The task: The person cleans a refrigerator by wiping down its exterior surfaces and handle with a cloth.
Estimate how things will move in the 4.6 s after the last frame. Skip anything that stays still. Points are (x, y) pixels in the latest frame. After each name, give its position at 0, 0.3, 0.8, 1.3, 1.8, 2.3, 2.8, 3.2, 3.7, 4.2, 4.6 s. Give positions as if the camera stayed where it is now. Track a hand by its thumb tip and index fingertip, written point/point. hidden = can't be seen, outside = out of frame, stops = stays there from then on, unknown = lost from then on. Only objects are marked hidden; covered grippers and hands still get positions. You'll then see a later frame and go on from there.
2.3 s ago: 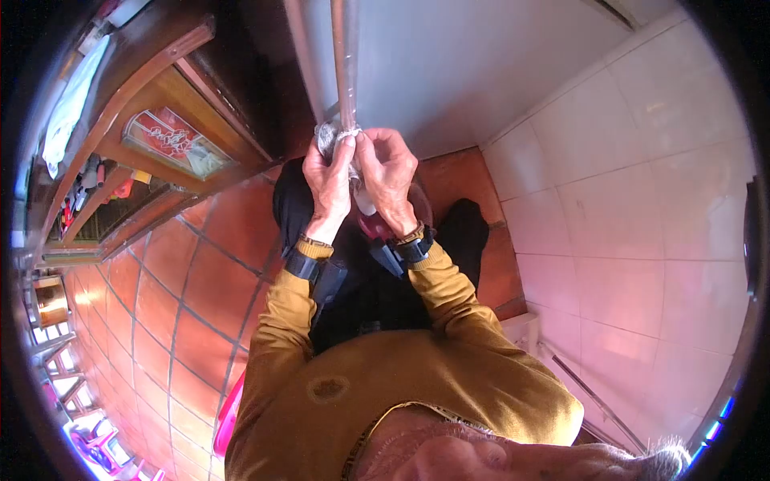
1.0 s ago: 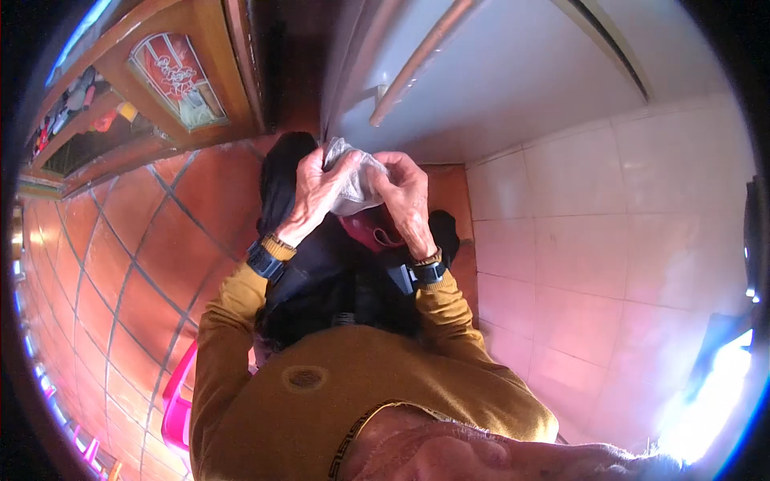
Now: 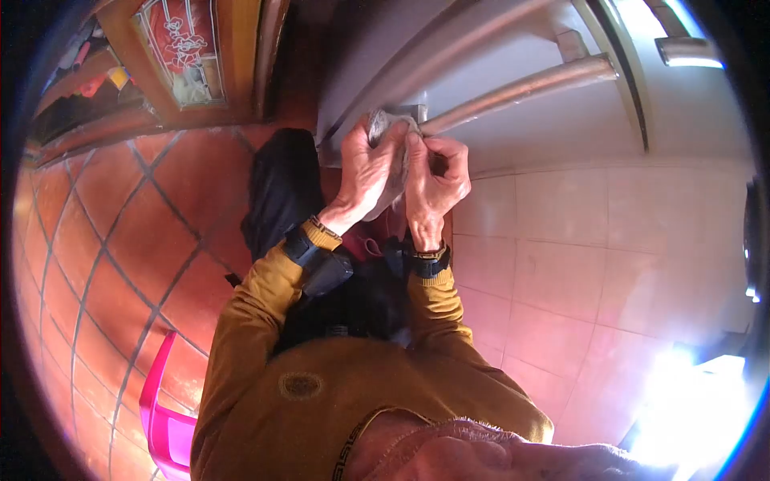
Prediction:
left hand: (403, 128)/(402, 125) (408, 127)/(402, 126) (418, 128)/(411, 126) (411, 130)/(404, 129) (410, 131)/(405, 126) (417, 137)/(410, 130) (418, 130)/(410, 123) (413, 130)/(407, 126) (423, 128)/(416, 124) (412, 134)/(405, 130) (415, 134)/(406, 124)
right hand: (412, 139)/(425, 147) (419, 138)/(432, 146) (427, 140)/(439, 149) (421, 138)/(432, 149) (423, 139)/(433, 149) (426, 139)/(431, 143) (425, 140)/(431, 140) (428, 139)/(432, 140) (433, 138)/(438, 141) (421, 144)/(425, 146) (425, 142)/(431, 144)

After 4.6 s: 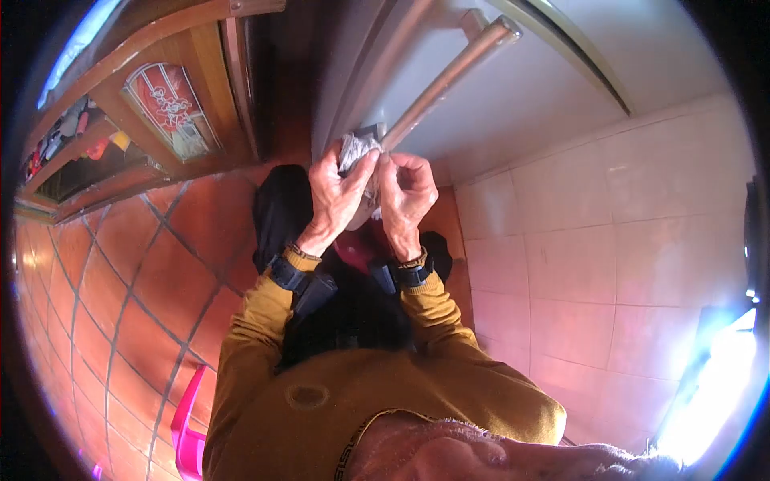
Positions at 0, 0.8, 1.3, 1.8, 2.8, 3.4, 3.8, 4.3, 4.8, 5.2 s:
white cleaning cloth: (361, 168) (363, 167) (363, 166) (368, 169) (367, 169) (360, 165) (372, 164) (372, 166) (368, 204) (373, 222)
left hand: (373, 151)/(365, 144) (374, 153)/(368, 146) (372, 150)/(368, 143) (377, 148)/(372, 140) (378, 155)/(375, 151) (374, 157)/(365, 148) (387, 153)/(372, 144) (384, 151)/(366, 142) (362, 183)/(356, 177) (369, 190)/(370, 189)
right hand: (385, 156)/(393, 156) (386, 161)/(396, 161) (386, 159)/(397, 158) (391, 156)/(403, 158) (392, 158)/(403, 163) (388, 155)/(390, 155) (397, 141)/(392, 143) (395, 137)/(388, 140) (390, 173)/(383, 175) (387, 220)/(376, 211)

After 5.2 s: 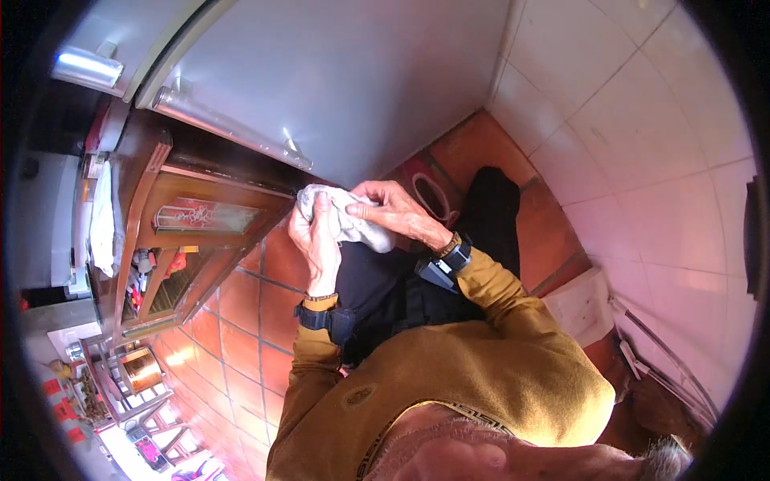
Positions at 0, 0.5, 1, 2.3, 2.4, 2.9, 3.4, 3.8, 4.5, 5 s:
white cleaning cloth: (342, 216) (310, 180) (314, 184) (317, 186) (318, 185) (324, 186) (322, 184) (315, 182) (323, 187) (321, 185)
left hand: (318, 196)/(322, 192) (293, 173)/(294, 161) (300, 173)/(301, 163) (296, 169)/(296, 165) (299, 170)/(299, 168) (298, 170)/(297, 168) (299, 167)/(296, 164) (293, 167)/(289, 165) (296, 167)/(293, 165) (302, 168)/(300, 168)
right hand: (350, 209)/(347, 203) (312, 173)/(321, 163) (318, 175)/(326, 166) (322, 171)/(327, 166) (325, 173)/(329, 168) (324, 170)/(328, 165) (323, 170)/(326, 164) (323, 166)/(327, 163) (321, 167)/(327, 162) (315, 170)/(324, 161)

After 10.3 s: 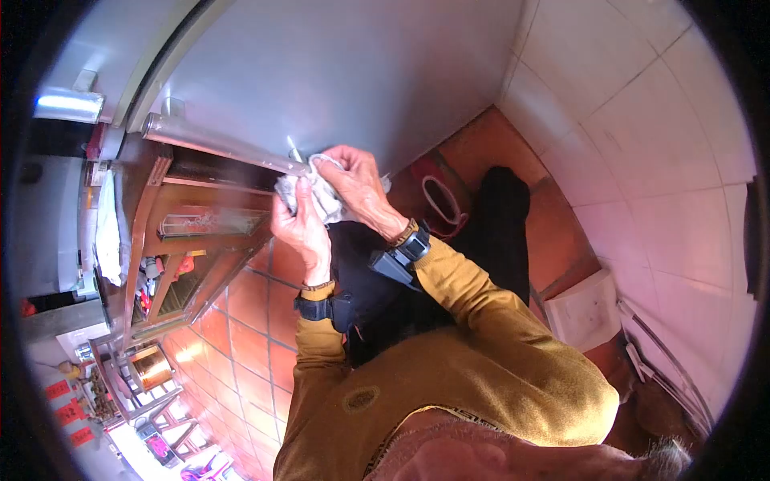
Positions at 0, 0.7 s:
white cleaning cloth: (315, 192) (376, 214)
left hand: (300, 180)/(299, 175) (322, 232)/(323, 217)
right hand: (312, 162)/(316, 164) (394, 164)/(392, 162)

